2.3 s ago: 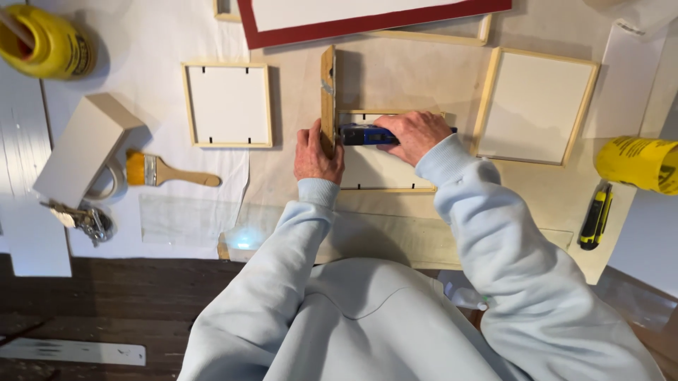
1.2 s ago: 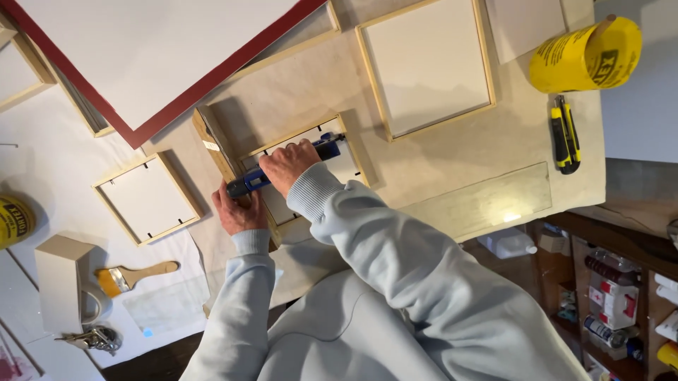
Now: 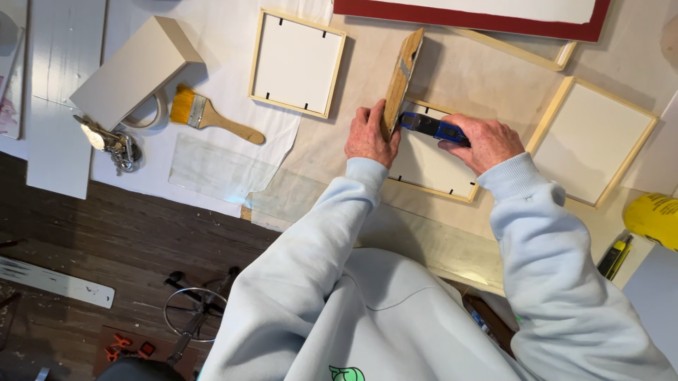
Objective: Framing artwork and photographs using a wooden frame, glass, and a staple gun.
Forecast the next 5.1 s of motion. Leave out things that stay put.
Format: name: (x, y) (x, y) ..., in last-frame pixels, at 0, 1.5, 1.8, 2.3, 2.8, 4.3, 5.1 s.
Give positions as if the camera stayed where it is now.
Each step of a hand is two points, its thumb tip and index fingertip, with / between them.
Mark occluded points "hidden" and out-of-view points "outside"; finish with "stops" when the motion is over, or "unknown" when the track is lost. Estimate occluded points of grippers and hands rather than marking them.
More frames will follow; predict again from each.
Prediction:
blue and black staple gun: (440, 129) (437, 129) (436, 136) (418, 163) (416, 162) (531, 230) (536, 231)
worn wooden block: (400, 83) (399, 80) (392, 83) (389, 87) (389, 88) (361, 77) (254, 59)
rectangular wooden frame with black tabs: (434, 155) (434, 155) (434, 155) (434, 155) (434, 155) (434, 155) (326, 103)
left hand: (400, 135)/(383, 103) (399, 131)/(381, 111) (395, 137)/(375, 109) (381, 166)/(366, 122) (380, 165)/(365, 122) (353, 128)/(342, 115) (282, 133)/(256, 124)
right hand: (446, 147)/(443, 122) (435, 143)/(456, 138) (438, 153)/(450, 141) (420, 178)/(430, 166) (418, 179)/(431, 170) (481, 214)/(499, 198) (375, 143)/(385, 123)

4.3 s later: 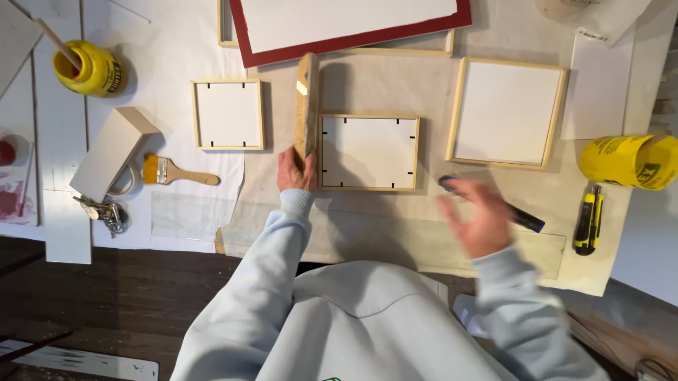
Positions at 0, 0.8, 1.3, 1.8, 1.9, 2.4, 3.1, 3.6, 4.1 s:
blue and black staple gun: (494, 205) (511, 207) (511, 207) (511, 207) (511, 207) (511, 207) (511, 207) (511, 207) (540, 214)
worn wooden block: (306, 111) (199, 119) (170, 118) (237, 139) (259, 141) (292, 116) (237, 125) (353, 129) (387, 109)
rectangular wooden frame with black tabs: (369, 152) (268, 140) (235, 131) (301, 153) (318, 157) (344, 127) (324, 127) (302, 102) (302, 102)
left hand: (311, 155)/(300, 147) (243, 174)/(220, 172) (216, 174)/(188, 156) (269, 199)/(243, 167) (283, 202)/(257, 167) (307, 174)/(290, 151) (277, 179)/(256, 161) (343, 184)/(331, 144) (377, 161)/(364, 126)
right hand: (435, 201)/(446, 182) (331, 163)/(334, 143) (294, 157)/(302, 134) (353, 180)/(362, 164) (369, 180)/(381, 166) (390, 146)/(399, 137) (370, 145)/(378, 136) (447, 191)/(455, 169) (548, 225)/(552, 205)

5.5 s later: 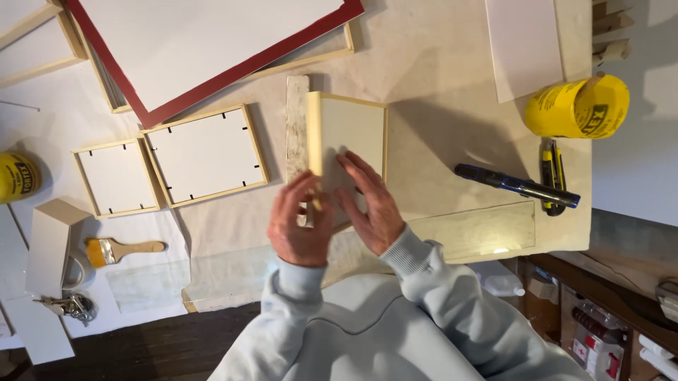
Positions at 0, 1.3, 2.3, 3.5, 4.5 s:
square wooden frame with glass: (349, 153) (401, 151) (400, 150) (400, 147) (397, 143)
colorful flower artwork with white backing: (353, 148) (432, 153) (417, 151) (428, 146) (432, 142)
left hand: (321, 198)/(317, 177) (436, 211)/(426, 175) (435, 201)/(420, 163) (406, 200)/(394, 156) (399, 194)/(388, 150)
right hand: (339, 190)/(339, 156) (452, 170)/(439, 154) (436, 168)/(429, 152) (432, 182)/(458, 153) (472, 189)/(484, 142)

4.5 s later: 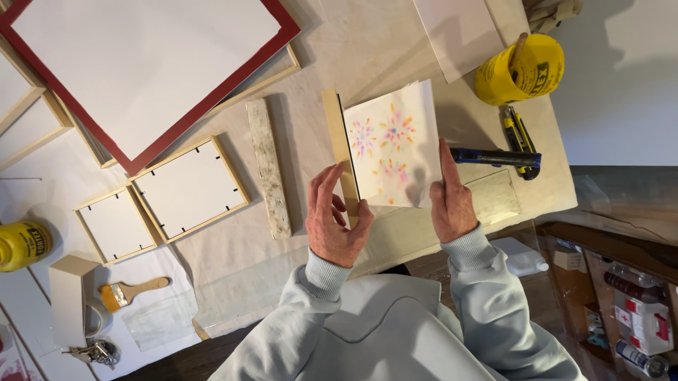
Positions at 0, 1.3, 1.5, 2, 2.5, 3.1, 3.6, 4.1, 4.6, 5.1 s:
worn wooden block: (268, 168) (268, 168) (268, 168) (268, 168) (268, 168) (265, 157) (211, 268) (203, 270) (196, 268) (196, 268)
square wooden frame with glass: (341, 157) (300, 155) (332, 119) (353, 101) (374, 85) (361, 122) stops
colorful flower artwork with white backing: (393, 145) (458, 181) (475, 189) (423, 209) (395, 209) (378, 213) (372, 203) (330, 197) (321, 202) (319, 200)
left hand: (362, 203)/(341, 163) (268, 175)/(264, 161) (296, 138)/(290, 127) (316, 117)/(306, 108) (337, 110)/(326, 94) (297, 200)/(272, 172) (211, 277)/(210, 255) (202, 274)/(208, 252) (284, 266)/(275, 243) (312, 257)/(289, 231)
right hand: (438, 183)/(440, 136) (515, 239)/(521, 179) (536, 249)/(541, 192) (485, 245)/(491, 203) (454, 240)/(456, 204) (430, 232)/(427, 202) (421, 222)/(419, 190) (378, 214)/(373, 182) (369, 208)/(367, 194) (372, 221)/(378, 205)

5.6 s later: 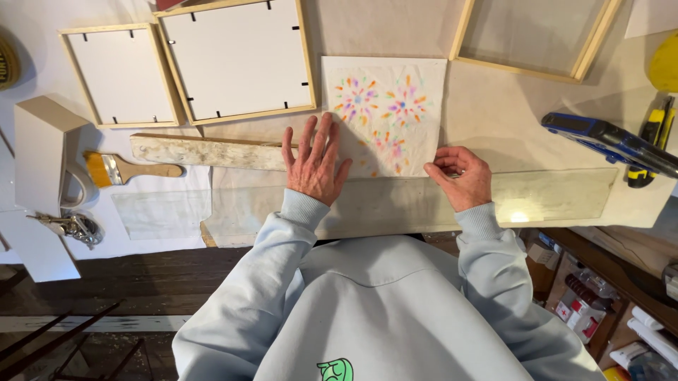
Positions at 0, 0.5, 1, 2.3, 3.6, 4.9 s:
left hand: (350, 157)/(337, 125) (338, 148)/(344, 120) (340, 151)/(348, 126) (339, 154)/(345, 127) (332, 153)/(344, 128) (326, 192)/(335, 182)
right hand: (427, 167)/(438, 153) (425, 168)/(437, 158) (433, 152)/(440, 133) (427, 153)/(435, 131) (430, 154)/(438, 132) (347, 175)/(344, 170)

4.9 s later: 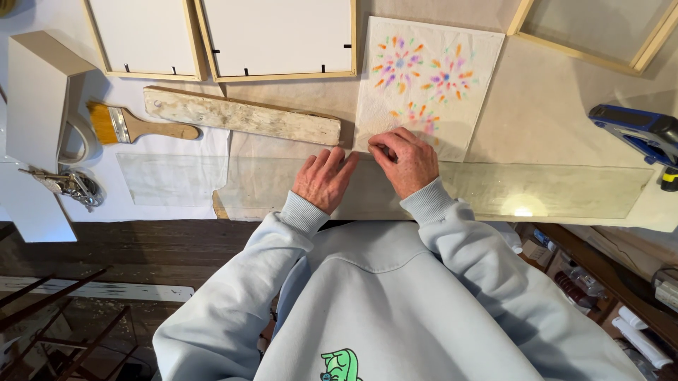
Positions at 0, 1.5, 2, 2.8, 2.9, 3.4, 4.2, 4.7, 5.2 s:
left hand: (347, 163)/(359, 152) (348, 160)/(363, 131) (347, 158)/(363, 130) (348, 156)/(364, 129) (348, 156)/(364, 130) (349, 154)/(362, 144) (346, 158)/(363, 138) (344, 165)/(352, 139) (351, 165)/(355, 144)
right hand: (371, 147)/(370, 141) (363, 162)/(361, 140) (361, 170)/(360, 160) (361, 173)/(364, 141) (361, 174)/(360, 147) (395, 124)/(398, 97) (389, 125)/(398, 93) (396, 133)/(400, 93) (392, 125)/(400, 93)

